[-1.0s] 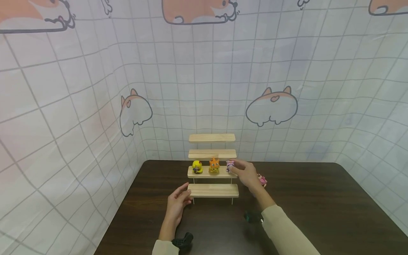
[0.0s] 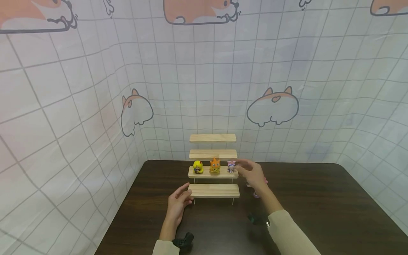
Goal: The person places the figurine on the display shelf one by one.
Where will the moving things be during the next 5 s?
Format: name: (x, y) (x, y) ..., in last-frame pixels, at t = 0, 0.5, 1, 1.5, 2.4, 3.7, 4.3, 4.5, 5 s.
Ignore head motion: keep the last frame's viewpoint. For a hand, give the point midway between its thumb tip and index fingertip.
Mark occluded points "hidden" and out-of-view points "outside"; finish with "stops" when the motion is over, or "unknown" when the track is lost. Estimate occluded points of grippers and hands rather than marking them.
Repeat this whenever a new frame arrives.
purple and black figurine with a bow: hidden (258, 192) (258, 192) (258, 192) (257, 192) (257, 190) (256, 186) (253, 185) (246, 184)
right hand: (234, 162) (253, 166) (263, 175) (261, 179) (256, 186) (258, 183) (256, 179) (253, 178) (244, 178)

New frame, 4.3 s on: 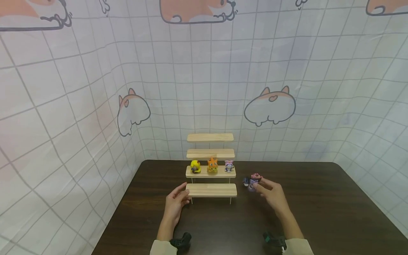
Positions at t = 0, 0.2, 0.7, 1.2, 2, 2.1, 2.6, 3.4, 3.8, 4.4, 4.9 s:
purple and black figurine with a bow: (253, 185) (250, 184) (244, 183) (232, 186) (211, 191) (208, 190) (200, 187) (195, 185) stops
right hand: (253, 179) (251, 178) (242, 178) (231, 181) (211, 186) (208, 185) (200, 181) (195, 180) stops

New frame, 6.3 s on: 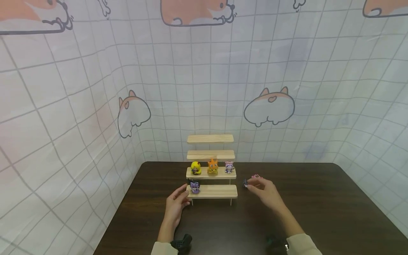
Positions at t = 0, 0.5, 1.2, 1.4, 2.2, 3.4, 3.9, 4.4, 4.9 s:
pink bear figurine on a round base: (257, 177) (257, 177) (258, 180) (258, 180) (258, 182) (258, 187) (259, 185) (256, 184) (250, 183)
right hand: (245, 182) (258, 175) (254, 177) (254, 177) (253, 180) (253, 184) (255, 183) (251, 182) (245, 182)

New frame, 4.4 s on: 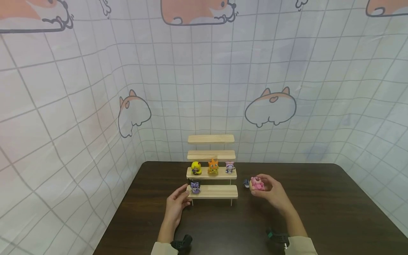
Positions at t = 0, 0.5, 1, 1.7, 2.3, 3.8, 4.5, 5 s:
pink bear figurine on a round base: (257, 184) (251, 184) (243, 186) (229, 190) (220, 191) (214, 188) stops
right hand: (252, 182) (246, 182) (238, 184) (224, 188) (215, 188) (213, 186) (212, 184) (225, 187)

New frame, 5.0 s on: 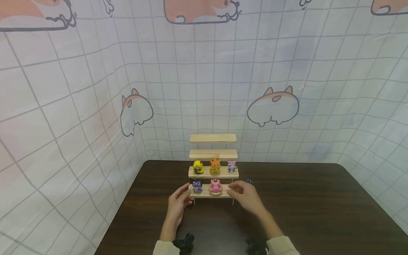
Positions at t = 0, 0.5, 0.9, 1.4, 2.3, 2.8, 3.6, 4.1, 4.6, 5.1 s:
small dark blue figurine: (250, 181) (250, 181) (250, 181) (249, 182) (249, 183) (251, 185) (250, 191) (250, 189) (247, 184) (240, 185)
right hand: (227, 186) (250, 179) (249, 179) (247, 179) (246, 181) (247, 182) (246, 188) (247, 185) (244, 181) (237, 181)

